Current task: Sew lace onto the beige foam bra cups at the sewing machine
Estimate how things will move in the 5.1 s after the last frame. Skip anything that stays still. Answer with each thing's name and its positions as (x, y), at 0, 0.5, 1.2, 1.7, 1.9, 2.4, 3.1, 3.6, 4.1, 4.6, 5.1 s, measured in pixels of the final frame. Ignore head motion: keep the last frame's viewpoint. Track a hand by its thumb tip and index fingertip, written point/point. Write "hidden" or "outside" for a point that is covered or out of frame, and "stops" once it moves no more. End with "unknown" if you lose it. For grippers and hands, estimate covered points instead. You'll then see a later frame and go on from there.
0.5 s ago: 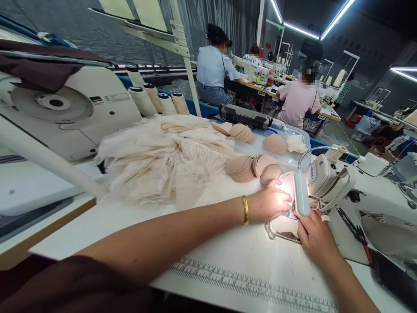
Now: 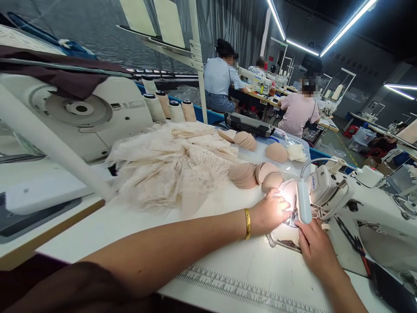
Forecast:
beige foam bra cup with lace: (289, 204) (291, 204) (288, 206) (289, 218) (287, 215) (277, 239) (272, 311) (263, 310) outside outside outside
orange thread snips: hidden hidden hidden (344, 271) (344, 271) (344, 271) (344, 271) (332, 259) (295, 309) (288, 309) (285, 307)
left hand: (280, 214)/(282, 218) (284, 213)/(282, 218) (276, 216)/(277, 224) (274, 225)/(277, 231) (281, 231)/(276, 235) (275, 227)/(274, 228) (278, 283)/(271, 290) (269, 284)/(263, 290) (272, 298)/(269, 303) (273, 302)/(268, 308) (273, 302)/(271, 311)
right hand: (304, 232)/(294, 225) (304, 232)/(295, 225) (304, 232)/(295, 226) (303, 234)/(291, 228) (301, 237)/(290, 235) (288, 251)/(283, 251) (288, 285)/(279, 289) (334, 259)/(329, 255) (287, 307)/(287, 290) (283, 302)/(281, 292) (284, 301)/(280, 287)

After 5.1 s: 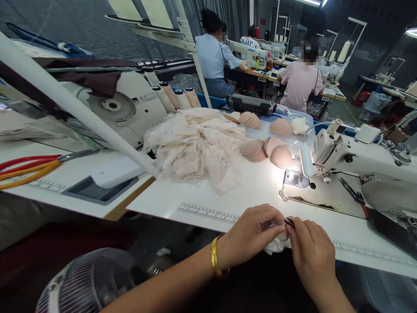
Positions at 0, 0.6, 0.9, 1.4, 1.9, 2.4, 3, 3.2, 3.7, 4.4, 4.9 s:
orange thread snips: (291, 224) (301, 224) (305, 227) (300, 224) (297, 222) (293, 223) (303, 229) (307, 229) (298, 223) (292, 220) (294, 222)
right hand: (292, 228)/(289, 220) (290, 228)/(291, 223) (296, 221)/(300, 233) (296, 227)/(293, 221) (295, 226)/(293, 219) (294, 228)/(289, 222) (293, 226)/(294, 229) (295, 224)/(297, 232) (296, 226)/(293, 218) stops

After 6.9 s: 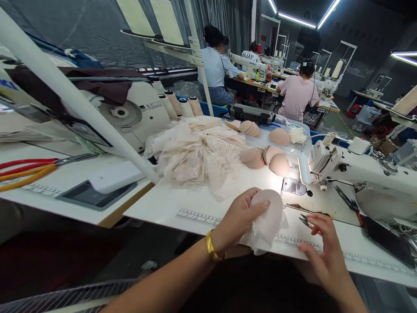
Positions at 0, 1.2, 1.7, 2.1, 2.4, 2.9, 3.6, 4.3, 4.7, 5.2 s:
beige foam bra cup with lace: (267, 217) (278, 234) (277, 234) (276, 234) (280, 234) (277, 234) (275, 239) (276, 250) (270, 232) (280, 246)
orange thread snips: (309, 223) hidden (321, 233) stops
left hand: (274, 203)/(269, 204) (286, 228)/(279, 220) (286, 228)/(281, 220) (287, 230)/(279, 221) (290, 232)/(282, 221) (291, 233)/(284, 223) (295, 233)/(290, 228) (289, 223)/(281, 227) (280, 204)/(275, 212) (290, 224)/(282, 226)
right hand: (304, 238)/(305, 226) (301, 222)/(299, 230) (303, 222)/(301, 231) (295, 227)/(295, 235) (308, 222)/(307, 230) (298, 231)/(295, 236) (297, 229)/(296, 238) (296, 243)/(294, 253) (288, 260)/(288, 271) (288, 228)/(286, 230)

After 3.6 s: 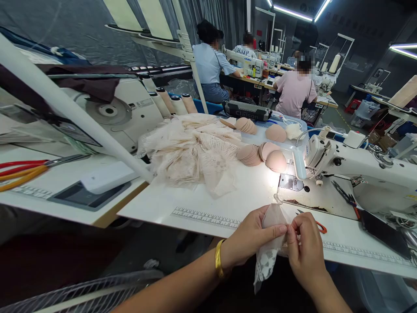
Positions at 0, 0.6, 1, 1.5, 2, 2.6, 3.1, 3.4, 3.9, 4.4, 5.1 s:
beige foam bra cup with lace: (271, 235) (272, 245) (266, 228) (276, 241) (275, 243) (266, 232) (271, 233) (272, 235) (267, 227) (274, 238) (273, 227)
left hand: (290, 228)/(286, 223) (284, 219)/(277, 223) (274, 199)/(271, 208) (285, 219)/(278, 222) (282, 216)/(275, 220) (274, 201)/(267, 207) (280, 228)/(274, 216) (279, 224)/(272, 213) (280, 230)/(276, 216) (270, 203)/(273, 201) (279, 224)/(285, 219)
right hand: (293, 224)/(292, 232) (292, 238)/(290, 247) (284, 254)/(285, 265) (284, 224)/(282, 225) (289, 223)/(292, 234) (284, 242)/(283, 229) (292, 225)/(291, 226) (289, 228)/(287, 222) (291, 237)/(287, 222) (286, 234)/(288, 232) (286, 232)/(285, 207)

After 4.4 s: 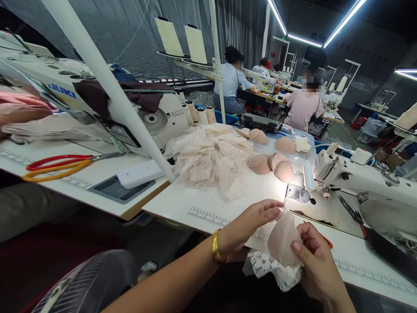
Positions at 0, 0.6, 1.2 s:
beige foam bra cup with lace: (282, 245) (282, 234) (275, 220)
left hand: (280, 210)/(283, 209) (289, 230)/(293, 227) (268, 215)/(282, 210)
right hand: (294, 242)/(295, 242) (294, 240)/(292, 216) (301, 237)/(302, 238)

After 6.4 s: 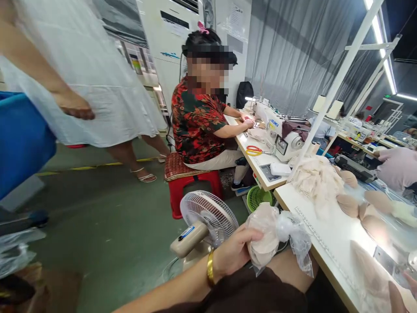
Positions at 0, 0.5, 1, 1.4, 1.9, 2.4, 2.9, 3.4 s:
knotted clear plastic bag of bra cups: (274, 235) (301, 253) (308, 261) (310, 266) (308, 272) (302, 248) (316, 263) (305, 263)
left hand: (263, 237)/(272, 222) (293, 260)/(299, 228) (301, 269)/(315, 268) (298, 284)/(312, 294) (293, 271)/(295, 256) (301, 238)/(299, 228) (298, 244)/(297, 217) (308, 233)/(297, 245)

